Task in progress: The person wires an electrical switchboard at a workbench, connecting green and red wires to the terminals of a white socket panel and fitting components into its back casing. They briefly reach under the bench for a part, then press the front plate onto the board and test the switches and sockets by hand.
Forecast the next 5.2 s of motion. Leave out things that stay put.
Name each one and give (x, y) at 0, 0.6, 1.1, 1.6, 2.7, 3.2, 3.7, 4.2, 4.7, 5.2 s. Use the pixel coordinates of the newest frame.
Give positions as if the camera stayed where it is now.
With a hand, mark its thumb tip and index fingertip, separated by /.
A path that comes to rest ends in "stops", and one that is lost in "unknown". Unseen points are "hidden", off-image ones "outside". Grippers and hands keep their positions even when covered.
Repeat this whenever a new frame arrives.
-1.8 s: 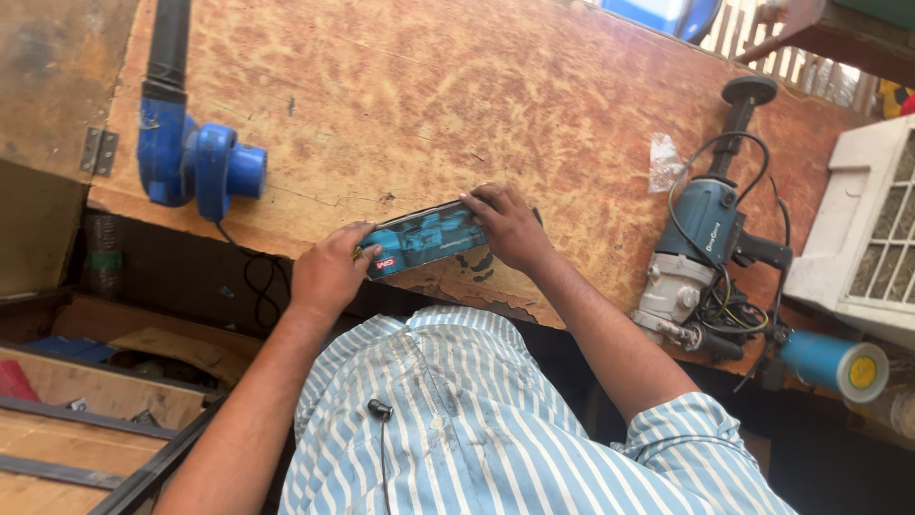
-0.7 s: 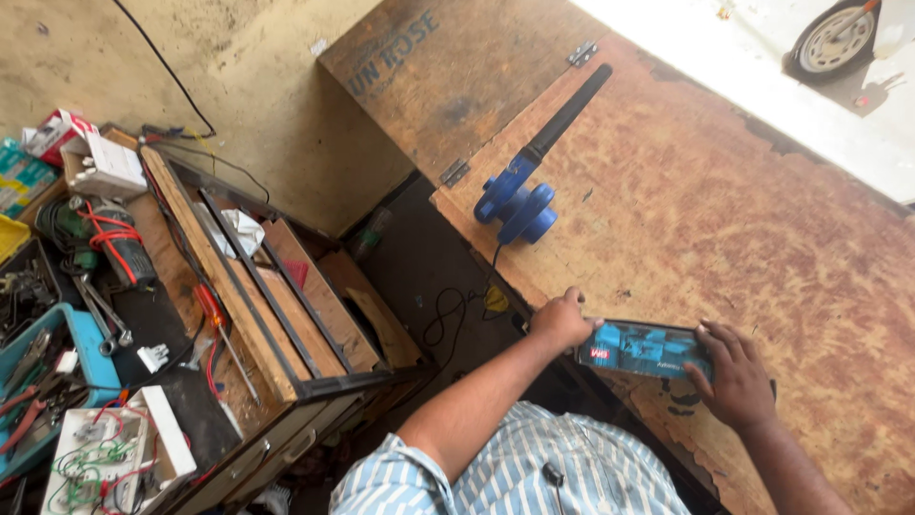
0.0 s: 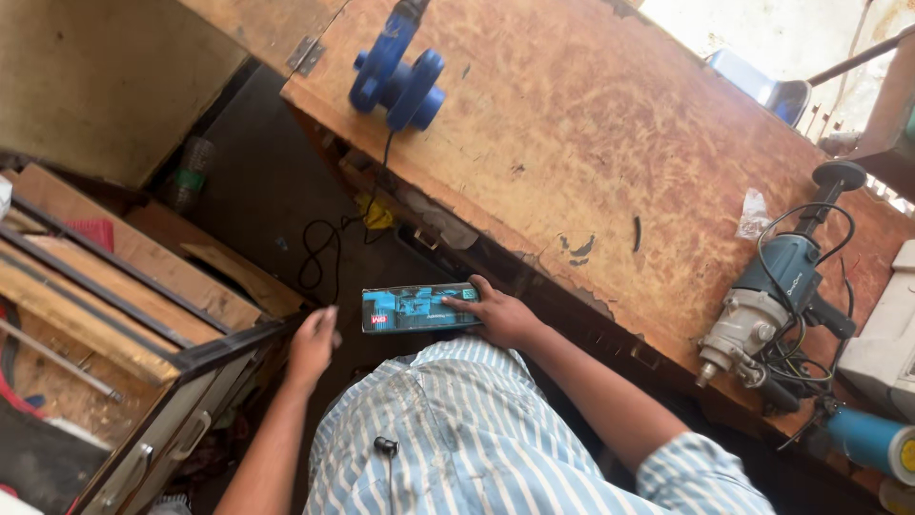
left hand: (340, 292)/(345, 296) (244, 503)/(235, 499) outside outside outside outside outside outside outside outside
right hand: (459, 334)/(427, 296) (361, 336)/(358, 313) (151, 410)/(137, 410) outside outside outside outside outside outside outside

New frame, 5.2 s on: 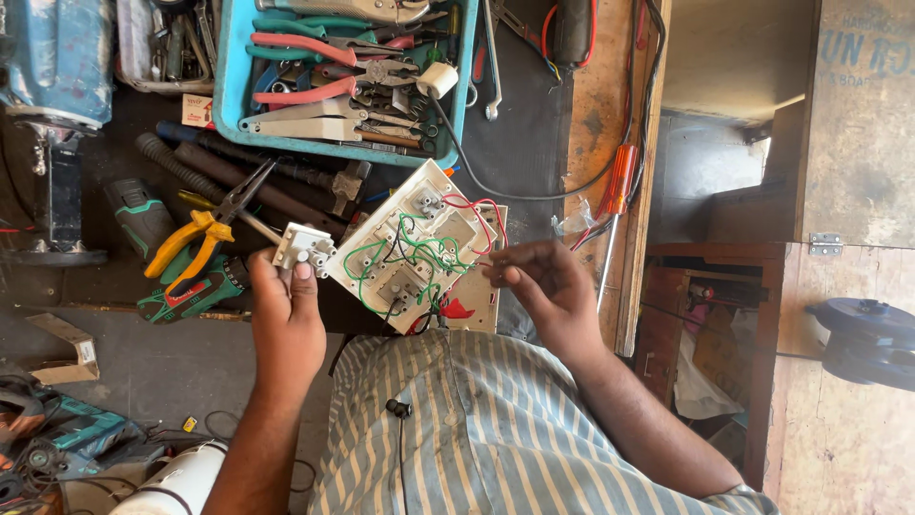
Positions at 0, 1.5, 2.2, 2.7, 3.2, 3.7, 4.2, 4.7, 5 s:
white switchboard front plate with wiring: (409, 246) (491, 299) (488, 295) (497, 307) (500, 309) stops
small white socket module: (303, 250) (478, 263) (467, 262) (488, 285) (488, 293) (494, 303) (498, 304) (494, 299) (490, 303)
left hand: (306, 262)/(301, 254) (461, 284)/(480, 260) (464, 266)/(451, 227) (483, 299)/(461, 252) (479, 306)/(460, 252) (488, 313)/(462, 276) (487, 309)/(463, 269) (479, 301)/(458, 270) (475, 299)/(453, 273)
right hand: (508, 274)/(506, 258) (520, 321)/(542, 243) (524, 323)/(539, 235) (504, 310)/(531, 242) (505, 316)/(531, 248) (498, 324)/(535, 261) (499, 337)/(535, 267) (510, 309)/(532, 260) (504, 310)/(531, 264)

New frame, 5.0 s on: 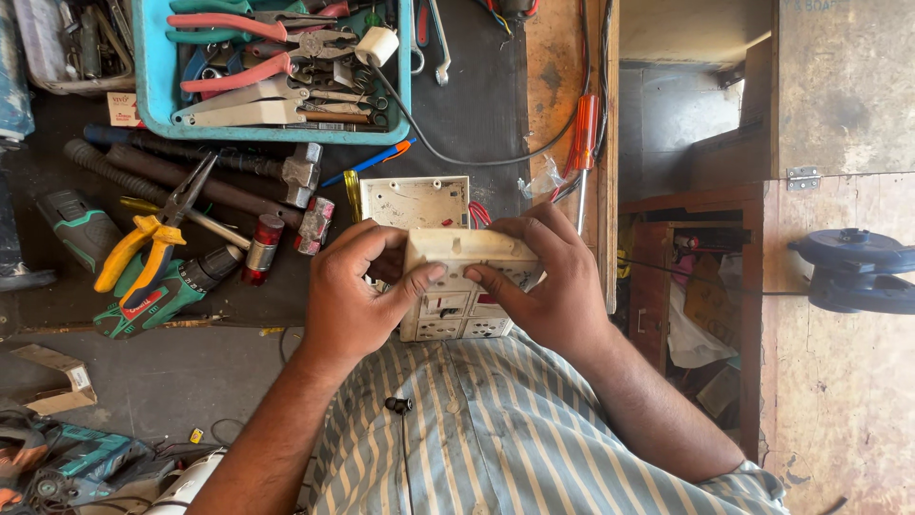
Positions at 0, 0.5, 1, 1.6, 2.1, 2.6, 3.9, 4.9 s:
white switchboard front plate with wiring: (466, 283) (462, 269) (461, 252) (451, 255) (450, 265) (452, 283) (440, 263) (442, 275)
small white socket module: (455, 270) (449, 247) (441, 214) (426, 211) (431, 221) (433, 242) (418, 221) (418, 240)
left hand: (439, 269)/(414, 245) (433, 262)/(412, 231) (394, 269)/(398, 226) (407, 223)/(410, 222) (413, 249)/(411, 233) (417, 265)/(416, 248) (401, 241)/(403, 235) (406, 269)/(407, 247)
right hand: (471, 276)/(493, 226) (468, 267)/(488, 203) (506, 259)/(518, 206) (494, 262)/(502, 231) (446, 252)/(518, 209) (444, 271)/(508, 225) (444, 243)/(485, 213) (438, 268)/(497, 217)

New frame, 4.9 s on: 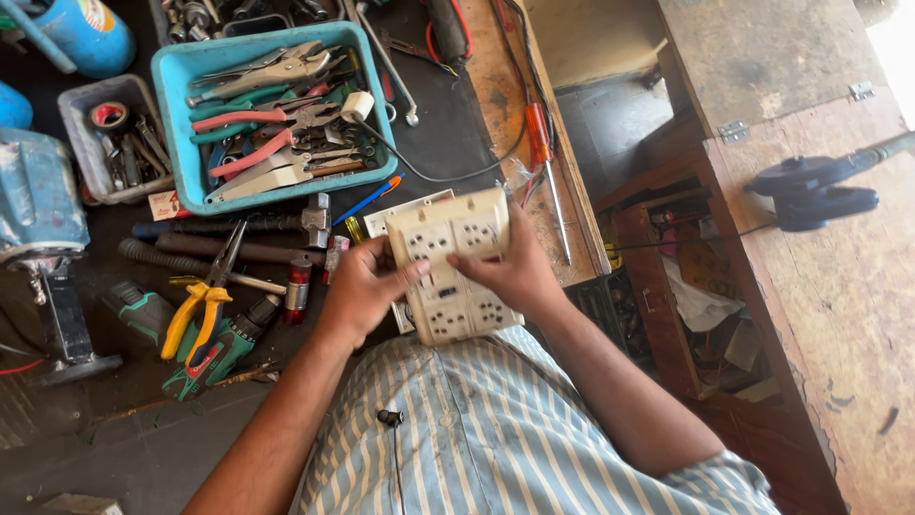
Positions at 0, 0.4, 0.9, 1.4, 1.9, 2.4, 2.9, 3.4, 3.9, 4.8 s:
white switchboard front plate with wiring: (456, 267) (457, 278) (460, 269) (462, 257) (478, 251) (486, 248) (484, 243) (486, 248) (484, 242) (493, 245)
small white socket module: (429, 243) (433, 263) (436, 252) (444, 239) (473, 237) (482, 238) (478, 229) (479, 222) hidden hidden
left hand: (424, 269)/(420, 255) (428, 281)/(419, 274) (403, 268)/(413, 265) (422, 264)/(423, 253) (453, 273)/(451, 265) (467, 275)/(460, 269) (463, 271)/(457, 269) (469, 268)/(459, 252) (493, 275)/(461, 263) (502, 275)/(473, 269)
right hand: (451, 259)/(488, 208) (459, 273)/(494, 230) (487, 240)/(491, 204) (479, 246)/(514, 201) (472, 259)/(507, 185) (480, 264)/(507, 174) (479, 254)/(503, 176) (478, 247)/(444, 194) (493, 266)/(463, 214) (501, 254)/(478, 210)

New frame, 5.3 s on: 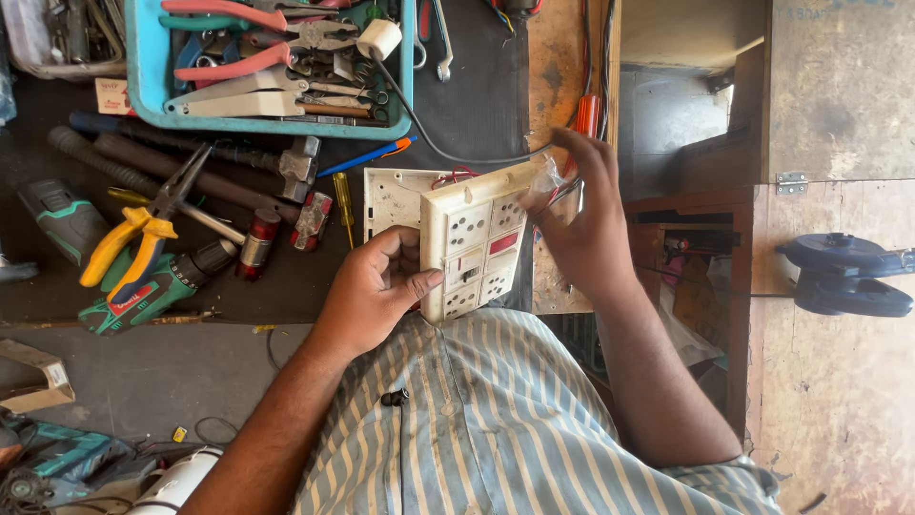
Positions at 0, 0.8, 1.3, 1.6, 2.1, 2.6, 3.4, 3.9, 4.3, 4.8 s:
white switchboard front plate with wiring: (476, 243) (413, 221) (359, 226) (382, 206) (423, 217) (423, 198) (426, 200) (422, 201) stops
small white socket module: (466, 229) (425, 212) (402, 202) (429, 200) (463, 241) hidden hidden hidden hidden hidden
left hand: (441, 276)/(437, 251) (399, 275)/(398, 214) (299, 245)/(296, 211) (314, 190)/(328, 161) (385, 157)/(404, 145) (479, 272)/(486, 242) (481, 250)/(475, 234) (463, 257)/(464, 224) (460, 254)/(462, 225) (458, 247)/(461, 213)
right hand: (524, 198)/(560, 134) (449, 326)/(425, 282) (505, 251)/(506, 234) (450, 241)/(445, 215) (501, 243)/(507, 234) (510, 264)/(505, 255) (503, 247)/(505, 239) (501, 256)/(502, 244) (495, 259)/(497, 248) (492, 249)/(493, 241)

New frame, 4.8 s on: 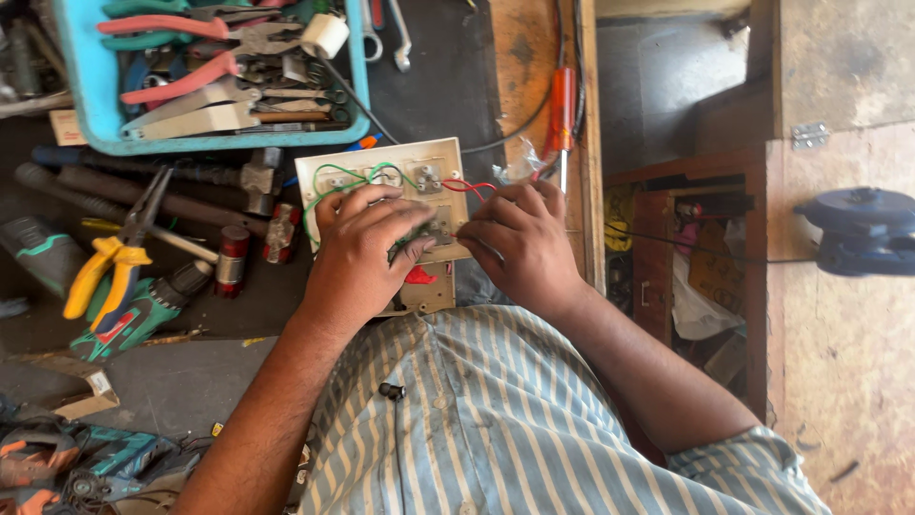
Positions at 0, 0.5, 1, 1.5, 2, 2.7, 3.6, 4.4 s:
white switchboard front plate with wiring: (383, 205) (376, 205) (379, 205) (383, 202) (383, 205) (404, 208) (418, 226) (387, 217)
small white socket module: hidden (427, 221) (428, 220) (431, 219) (430, 223) (451, 228) (464, 245) (438, 241)
left hand: (430, 244)/(428, 209) (155, 239)/(147, 214) (103, 257)/(95, 235) (81, 227)/(65, 206) (97, 228)/(86, 212) (334, 252)/(328, 232) (305, 186)/(307, 168) (410, 249)/(397, 196)
right hand: (466, 243)/(466, 235) (463, 239)/(459, 229) (466, 233)/(458, 224) (468, 237)/(461, 227) (468, 241)/(463, 226) (493, 245)/(482, 241) (500, 266)/(492, 260) (471, 256)/(467, 246)

